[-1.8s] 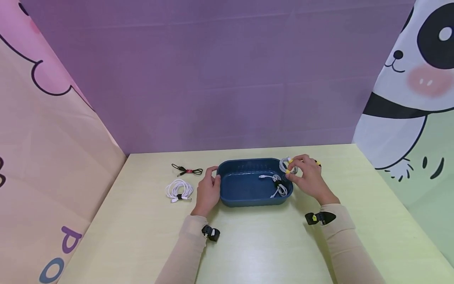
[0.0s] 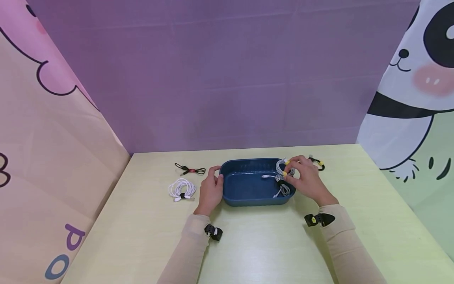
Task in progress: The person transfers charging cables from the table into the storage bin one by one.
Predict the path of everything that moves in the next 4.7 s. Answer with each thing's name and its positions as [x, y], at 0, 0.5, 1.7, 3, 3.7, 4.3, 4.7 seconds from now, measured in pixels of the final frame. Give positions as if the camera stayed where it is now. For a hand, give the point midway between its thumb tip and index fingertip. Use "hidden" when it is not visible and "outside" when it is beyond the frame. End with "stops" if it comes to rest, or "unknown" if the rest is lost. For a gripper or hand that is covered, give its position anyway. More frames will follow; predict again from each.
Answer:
white cable with yellow ties: [284, 167] [281, 169] [275, 173] [268, 179] [267, 182] [266, 186] [266, 186]
right hand: [277, 174] [274, 176] [269, 180] [262, 185] [261, 188] stops

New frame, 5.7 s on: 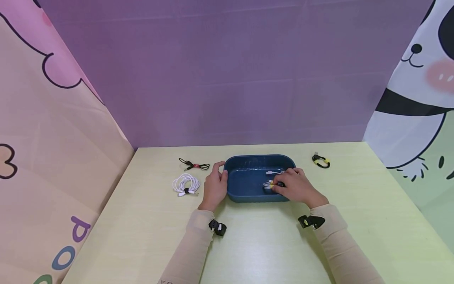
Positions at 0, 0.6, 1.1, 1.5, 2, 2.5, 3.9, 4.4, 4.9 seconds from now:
right hand: [266, 188] [268, 186] [267, 186] [268, 183] [284, 165] [306, 160] [309, 163] [310, 164] [312, 165]

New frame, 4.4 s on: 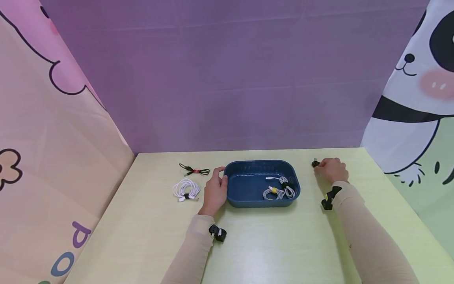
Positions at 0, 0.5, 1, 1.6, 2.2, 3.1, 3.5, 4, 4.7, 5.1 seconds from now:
black cable with yellow ties: [317, 164] [317, 165] [316, 164] [315, 162] [316, 159] [317, 156] [316, 155] [312, 153] [304, 153] [299, 154]
right hand: [309, 169] [311, 170] [308, 170] [306, 167] [307, 164] [308, 160] [307, 159] [302, 157] [294, 157] [290, 158]

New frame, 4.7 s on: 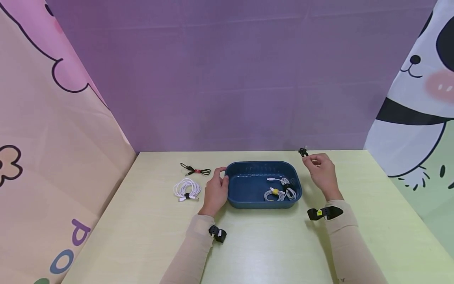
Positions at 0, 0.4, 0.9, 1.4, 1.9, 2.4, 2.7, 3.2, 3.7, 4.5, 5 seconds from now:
black cable with yellow ties: [306, 155] [301, 155] [298, 155] [295, 156] [292, 157] [288, 158] [287, 159] [284, 162] [282, 164] [279, 168] [275, 170]
right hand: [296, 158] [291, 159] [289, 160] [287, 161] [283, 162] [280, 164] [279, 164] [276, 167] [274, 169] [269, 175] [267, 178]

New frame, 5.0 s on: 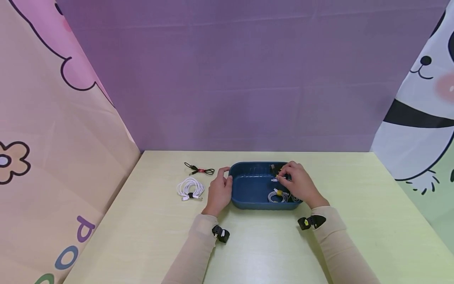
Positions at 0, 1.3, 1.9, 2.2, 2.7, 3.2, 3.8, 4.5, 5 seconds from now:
black cable with yellow ties: [279, 171] [275, 179] [275, 182] [275, 183] [274, 184] [278, 184] stops
right hand: [271, 179] [269, 184] [271, 185] [271, 184] [272, 181] [279, 169] [290, 173] stops

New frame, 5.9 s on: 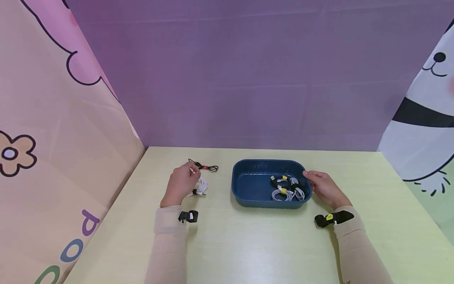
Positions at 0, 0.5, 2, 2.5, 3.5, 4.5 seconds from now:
large white cable coil with black tie: [198, 186] [198, 186] [199, 185] [199, 184] [198, 180] [199, 175]
left hand: [194, 172] [192, 176] [196, 184] [196, 183] [195, 179] [197, 173]

